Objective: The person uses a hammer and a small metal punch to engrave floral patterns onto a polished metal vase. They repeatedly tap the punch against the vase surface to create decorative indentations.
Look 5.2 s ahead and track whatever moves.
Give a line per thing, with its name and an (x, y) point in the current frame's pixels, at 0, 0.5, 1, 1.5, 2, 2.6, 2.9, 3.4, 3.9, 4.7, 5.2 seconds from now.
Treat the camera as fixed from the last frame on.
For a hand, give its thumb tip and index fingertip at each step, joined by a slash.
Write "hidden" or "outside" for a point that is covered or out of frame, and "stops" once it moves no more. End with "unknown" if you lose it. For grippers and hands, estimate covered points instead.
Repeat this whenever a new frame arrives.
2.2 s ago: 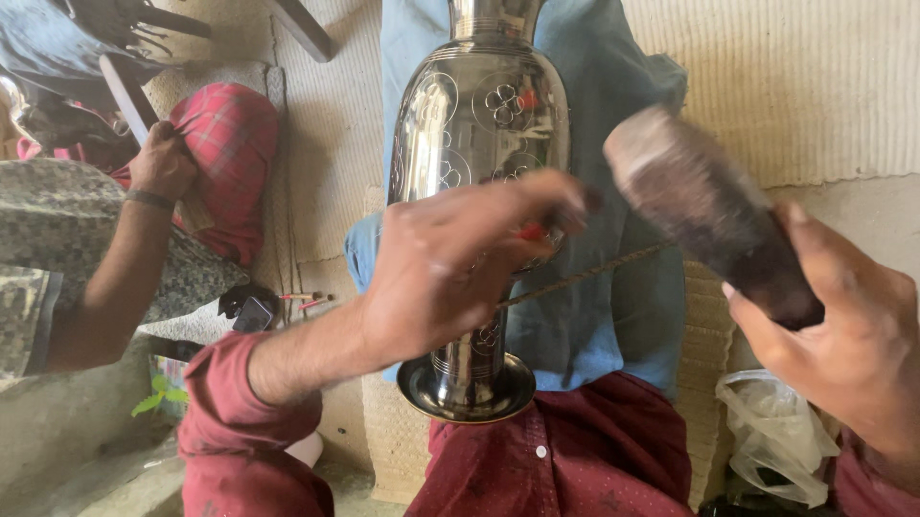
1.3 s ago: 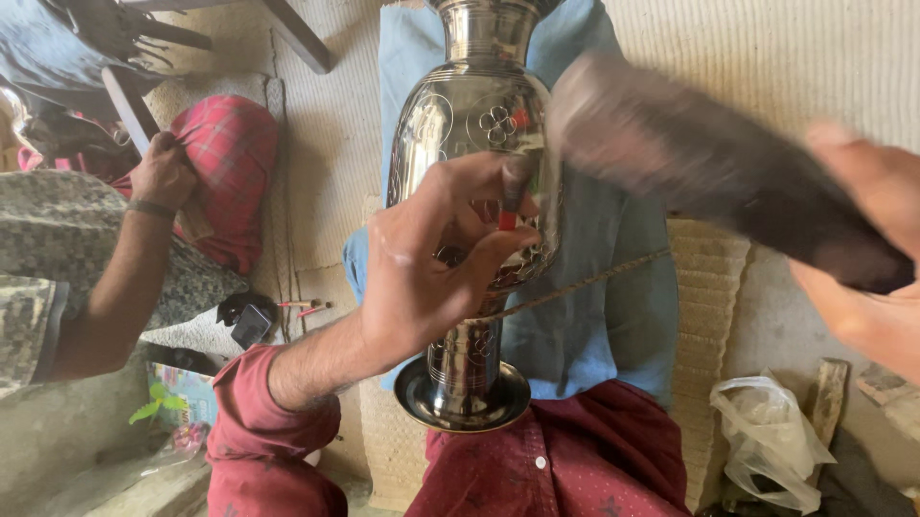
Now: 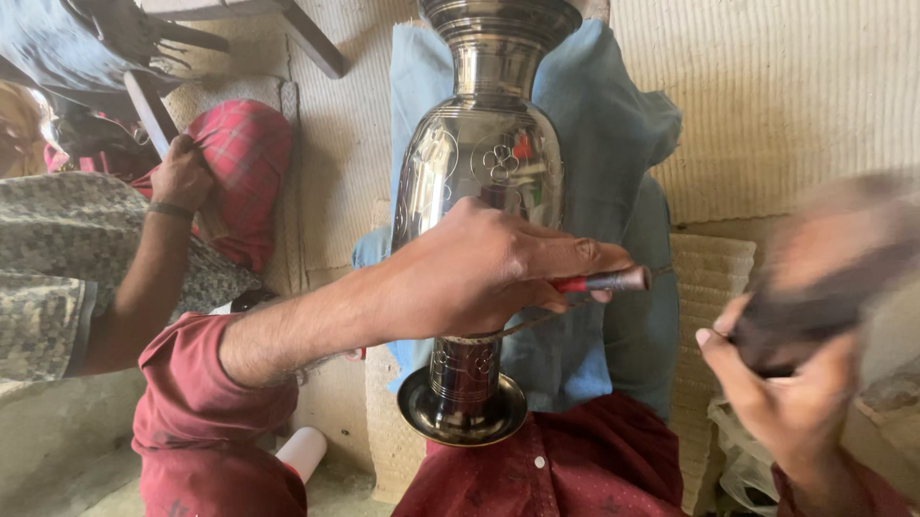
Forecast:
dark wooden mallet stick: (812, 280) (695, 328) (794, 335) (715, 316) (762, 202) (672, 178) (648, 219) (663, 200) (639, 184) (772, 182) (698, 297)
metal punch with red band: (597, 281) (592, 304) (609, 310) (597, 285) (562, 239) (476, 255) (484, 261) (485, 239) (487, 245) (571, 243) (596, 273)
left hand: (557, 320)/(626, 256) (559, 332)/(640, 286) (567, 329)/(663, 305) (563, 311)/(637, 262) (537, 268)/(576, 203) (502, 272)/(467, 232) (511, 270)/(477, 239) (507, 261)/(478, 230) (505, 261)/(477, 226) (550, 278)/(579, 204) (558, 316)/(624, 256)
right hand: (707, 333)/(789, 289) (698, 349)/(738, 330) (689, 348)/(766, 340) (704, 345)/(752, 325) (742, 291)/(763, 211) (780, 240)/(749, 142) (785, 249)/(700, 170) (787, 258)/(714, 165) (799, 197)/(699, 203) (745, 296)/(760, 209) (688, 345)/(721, 292)

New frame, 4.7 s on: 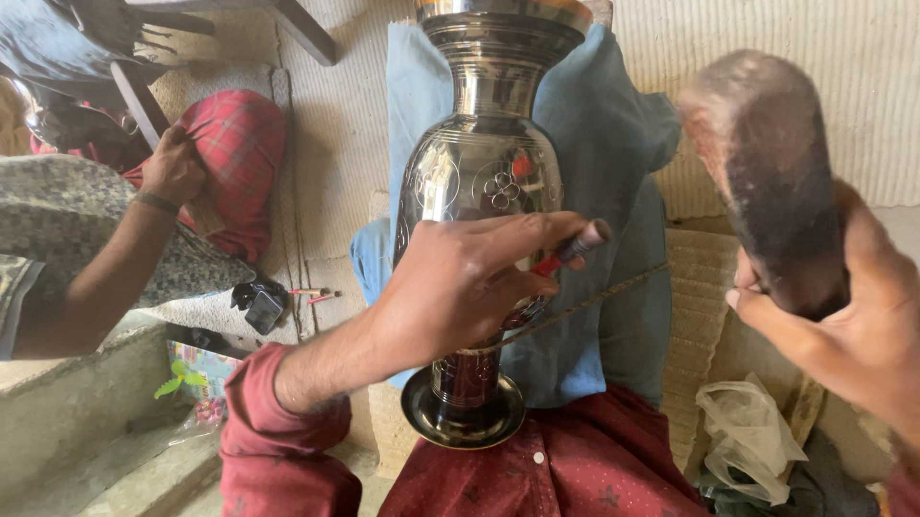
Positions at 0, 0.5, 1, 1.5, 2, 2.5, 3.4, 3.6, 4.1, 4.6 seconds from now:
dark wooden mallet stick: (769, 184) (691, 291) (815, 394) (693, 271) (694, 176) (661, 115) (728, 178) (744, 221) (714, 282) (731, 350)
metal punch with red band: (569, 251) (593, 278) (597, 323) (580, 267) (527, 242) (465, 243) (553, 237) (579, 249) (607, 281) (599, 319)
left hand: (548, 284)/(578, 215) (555, 319)/(621, 263) (549, 335)/(641, 325) (552, 297)/(598, 239) (520, 276)/(530, 219) (494, 263)/(460, 228) (538, 265)/(555, 204) (542, 276)/(592, 215) (563, 307)/(641, 271) (554, 331)/(644, 322)
right hand: (736, 295)/(756, 211) (679, 337)/(714, 287) (686, 352)/(769, 355) (708, 313)/(754, 280) (752, 252)/(740, 159) (754, 201)/(739, 66) (766, 269)/(764, 178) (742, 302)/(762, 227) (682, 337)/(741, 278) (685, 339)/(725, 330)

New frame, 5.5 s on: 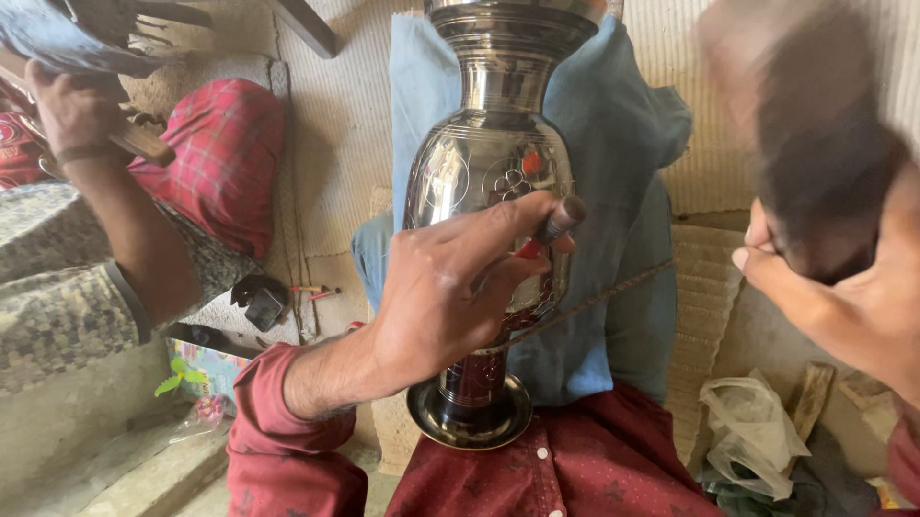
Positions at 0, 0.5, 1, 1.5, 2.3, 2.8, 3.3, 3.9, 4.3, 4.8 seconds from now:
dark wooden mallet stick: (805, 136) (735, 167) (739, 287) (831, 301) (882, 432) (868, 221) (881, 201) (902, 350) (749, 257) (657, 261)
metal punch with red band: (549, 231) (343, 199) (399, 231) (540, 236) (611, 281) (607, 266) (541, 261) (586, 314) (503, 245) (526, 248)
left hand: (529, 257)/(553, 197) (413, 221)/(366, 182) (439, 257)/(391, 217) (541, 257)/(538, 212) (581, 284)/(645, 268) (564, 263)/(607, 254) (532, 258)/(530, 256) (544, 293)/(586, 300) (522, 250)/(496, 223) (504, 248)/(467, 231)
right hand: (752, 255)/(783, 198) (719, 255)/(778, 172) (637, 285)/(678, 276) (674, 335)/(734, 308) (846, 395)/(859, 398) (845, 324)/(858, 291) (864, 319)/(876, 270) (813, 361)/(866, 362) (836, 337)/(859, 324) (844, 330)/(777, 272)

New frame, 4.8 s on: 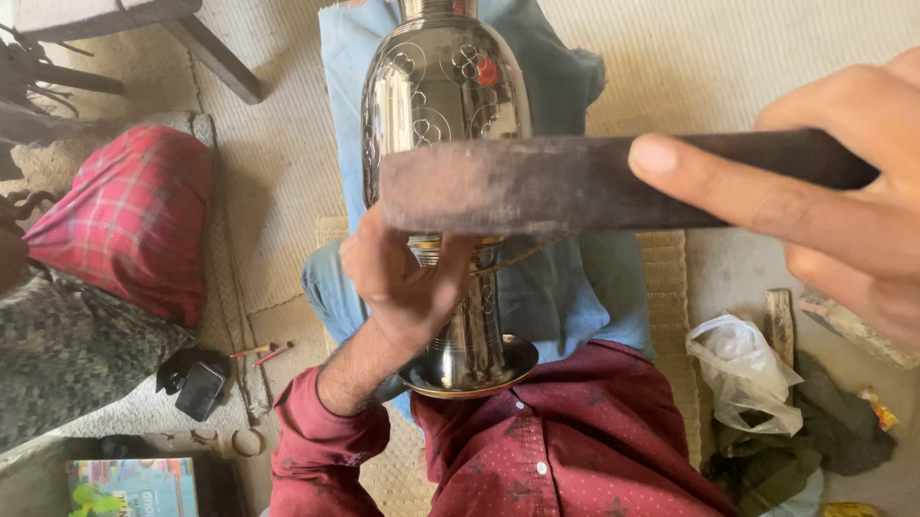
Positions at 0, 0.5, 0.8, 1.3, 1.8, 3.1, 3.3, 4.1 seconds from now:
dark wooden mallet stick: (611, 182) (697, 146) (741, 168) (675, 233) (776, 300) (688, 239) (707, 251) (679, 215)
metal punch with red band: (489, 179) (512, 178) (551, 195) (569, 213) (584, 249) (588, 195) (598, 241) (577, 200)
left hand: (465, 208)/(427, 180) (504, 203)/(509, 146) (513, 216)/(548, 170) (535, 237)/(592, 184) (541, 272)/(638, 236) (554, 230)/(627, 162) (552, 267)/(644, 227) (548, 244)/(607, 167)
right hand: (786, 197)/(717, 133) (783, 216)/(760, 124) (738, 255)/(794, 171) (682, 288)/(735, 223) (673, 293)/(783, 276) (645, 285)/(711, 227) (643, 290)/(716, 252) (683, 266)/(754, 202)

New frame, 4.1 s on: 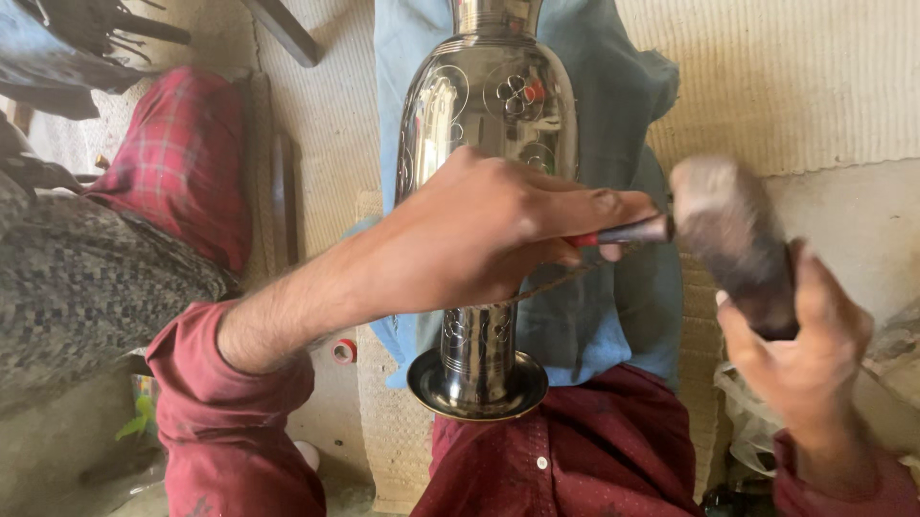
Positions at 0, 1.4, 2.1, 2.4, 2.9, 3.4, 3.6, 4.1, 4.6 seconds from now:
dark wooden mallet stick: (736, 244) (686, 175) outside (724, 154) (726, 178) (883, 254) (791, 310) (828, 417) (698, 392)
metal punch with red band: (618, 233) (506, 228) (480, 207) (524, 209) (551, 219) (587, 186) (615, 223) (622, 277) (611, 333)
left hand: (580, 270)/(657, 205) (515, 237)/(505, 214) (511, 222)/(469, 182) (521, 232)/(515, 201) (536, 238)/(561, 190) (561, 233)/(604, 154) (582, 261)/(657, 197) (569, 292)/(673, 272) (565, 328)/(649, 335)
right hand: (730, 296)/(827, 248) (864, 249)/(787, 175) (893, 205)/(884, 173) (860, 247)/(818, 191) (837, 276)/(830, 191) (754, 376)/(811, 287) (693, 381)/(763, 309) (705, 363)/(815, 378) (679, 352)/(733, 350)

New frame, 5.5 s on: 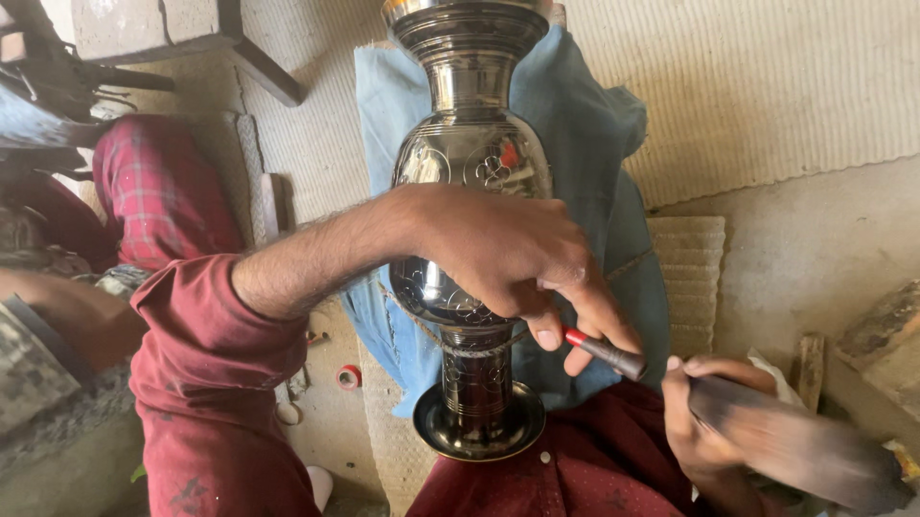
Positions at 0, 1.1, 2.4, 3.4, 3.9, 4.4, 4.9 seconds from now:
dark wooden mallet stick: (791, 438) (884, 128) (851, 192) (726, 339) (765, 342) (748, 358) (740, 287)
metal punch with red band: (604, 352) (507, 242) (500, 228) (610, 319) (620, 298) (617, 324) (605, 283)
left hand: (560, 352)/(644, 357) (511, 274)/(500, 200) (519, 266)/(501, 194) (570, 335)/(664, 310) (579, 321)/(665, 303) (573, 331)/(663, 318) (555, 303)/(641, 258)
right hand: (678, 360)/(708, 366) (816, 208)/(848, 203) (779, 320)/(763, 228) (698, 344)/(766, 332) (692, 332)/(791, 310) (726, 355)/(782, 342) (729, 328)/(799, 285)

